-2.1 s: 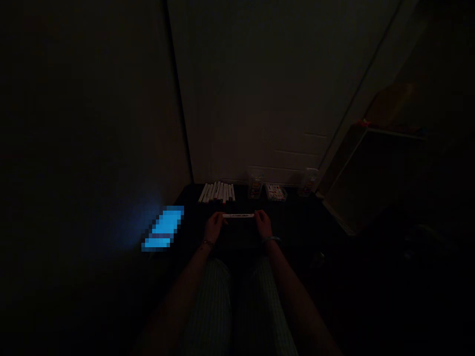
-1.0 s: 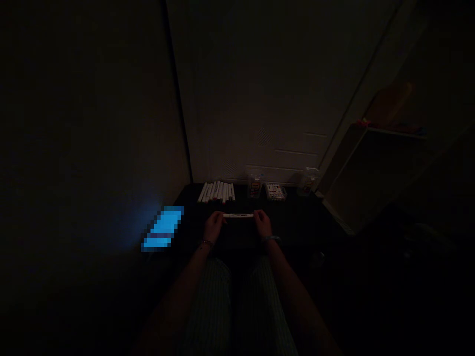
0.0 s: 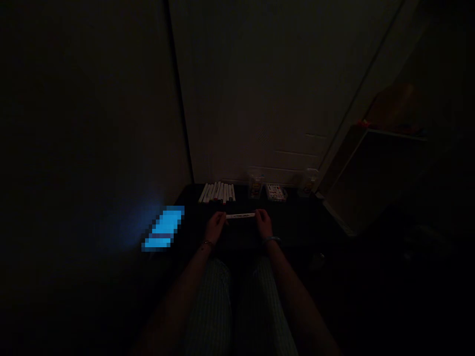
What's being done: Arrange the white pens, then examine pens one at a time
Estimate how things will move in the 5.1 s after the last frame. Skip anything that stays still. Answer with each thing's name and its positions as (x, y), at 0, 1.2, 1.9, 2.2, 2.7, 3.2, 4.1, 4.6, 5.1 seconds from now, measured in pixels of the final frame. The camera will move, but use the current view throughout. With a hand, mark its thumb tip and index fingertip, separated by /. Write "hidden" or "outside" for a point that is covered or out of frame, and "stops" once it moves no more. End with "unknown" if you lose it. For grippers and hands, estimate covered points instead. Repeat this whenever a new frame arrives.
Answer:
white marker pen: (240, 216) (240, 217) (240, 217) (240, 216) (233, 219) (230, 221) (239, 213) (241, 221) (237, 217)
left hand: (227, 214)/(228, 217) (241, 230)/(240, 230) (242, 231)/(242, 230) (240, 229)/(240, 227) (231, 223)/(233, 217) (231, 223)/(233, 219) (238, 227)/(237, 222) (245, 239)/(245, 224) (237, 223)/(241, 217)
right hand: (258, 212)/(255, 212) (240, 213)/(238, 214) (240, 214)/(239, 214) (239, 215)/(239, 213) (232, 223)/(232, 217) (231, 225)/(228, 218) (239, 217)/(241, 207) (244, 212)/(239, 213) (242, 216)/(238, 208)

